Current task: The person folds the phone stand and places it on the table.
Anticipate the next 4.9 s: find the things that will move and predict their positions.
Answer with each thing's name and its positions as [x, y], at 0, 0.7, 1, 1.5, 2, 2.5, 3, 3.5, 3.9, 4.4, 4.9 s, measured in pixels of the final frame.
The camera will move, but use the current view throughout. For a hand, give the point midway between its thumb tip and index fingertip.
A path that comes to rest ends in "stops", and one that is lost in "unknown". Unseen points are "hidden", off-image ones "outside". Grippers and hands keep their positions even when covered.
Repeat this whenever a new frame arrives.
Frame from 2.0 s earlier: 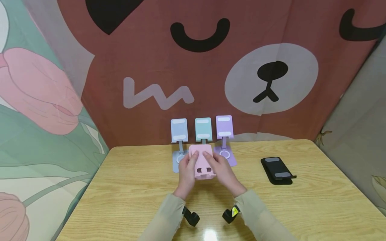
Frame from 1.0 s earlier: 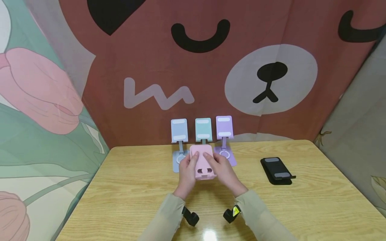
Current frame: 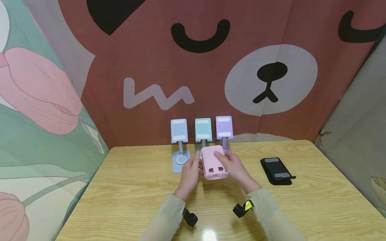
pink phone stand: [214, 163] [232, 162] [239, 165] [248, 169] [248, 171] stops
right hand: [218, 155] [236, 154] [243, 158] [251, 162] [254, 164] [256, 170] [255, 164] [241, 138] [236, 130] [231, 132] [233, 132]

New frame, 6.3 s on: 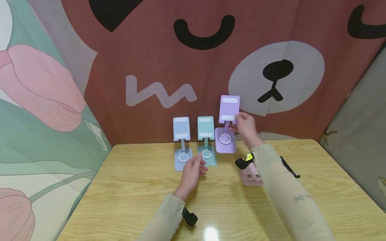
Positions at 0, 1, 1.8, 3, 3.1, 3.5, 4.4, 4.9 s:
purple phone stand: [227, 124] [221, 128] [208, 140] [207, 144] [206, 144] [206, 145] stops
left hand: [205, 159] [205, 158] [202, 151] [201, 153] stops
right hand: [238, 115] [232, 116] [219, 128] [214, 120] [214, 120] [213, 122] [214, 126] [214, 127]

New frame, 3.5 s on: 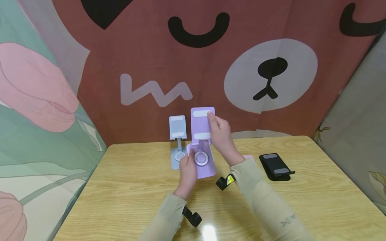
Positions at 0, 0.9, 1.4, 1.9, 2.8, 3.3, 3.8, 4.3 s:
purple phone stand: [202, 143] [201, 145] [202, 145] [201, 146] [200, 149] [198, 153] [198, 156] [197, 158]
right hand: [210, 120] [210, 125] [210, 125] [209, 126] [208, 134] [205, 139] [203, 146] [203, 150]

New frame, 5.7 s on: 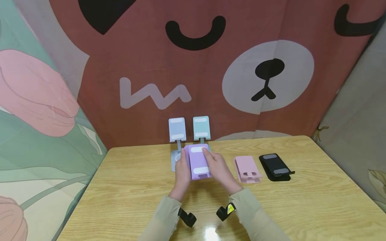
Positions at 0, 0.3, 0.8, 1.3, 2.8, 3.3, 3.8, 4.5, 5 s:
purple phone stand: [198, 161] [200, 161] [200, 160] [200, 160] [199, 163] [200, 163] [201, 162] [210, 161] [213, 168]
left hand: [191, 154] [199, 153] [200, 153] [201, 153] [201, 155] [201, 156] [204, 155] [199, 152] [197, 152]
right hand: [204, 153] [205, 153] [208, 147] [204, 148] [204, 153] [203, 153] [205, 151] [214, 151] [218, 158]

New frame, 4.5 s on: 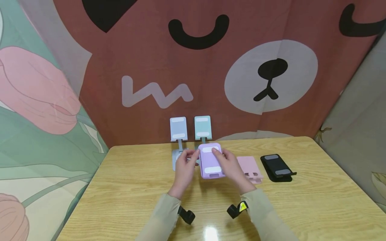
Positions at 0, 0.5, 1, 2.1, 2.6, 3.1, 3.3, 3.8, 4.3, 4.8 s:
purple phone stand: [211, 161] [214, 168] [214, 178] [216, 180] stops
right hand: [216, 151] [219, 158] [218, 167] [220, 173] [221, 174] [218, 158] [217, 147] [215, 128] [213, 126] [208, 128]

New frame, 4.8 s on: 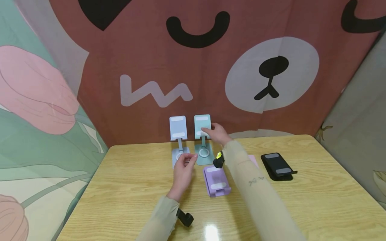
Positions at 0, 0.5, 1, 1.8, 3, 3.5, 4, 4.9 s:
teal phone stand: [204, 139] [205, 139] [205, 137] [205, 133] [195, 142] [194, 145] [197, 148] [196, 151]
right hand: [208, 126] [211, 124] [211, 122] [211, 117] [201, 123] [201, 127] [205, 126] [200, 128]

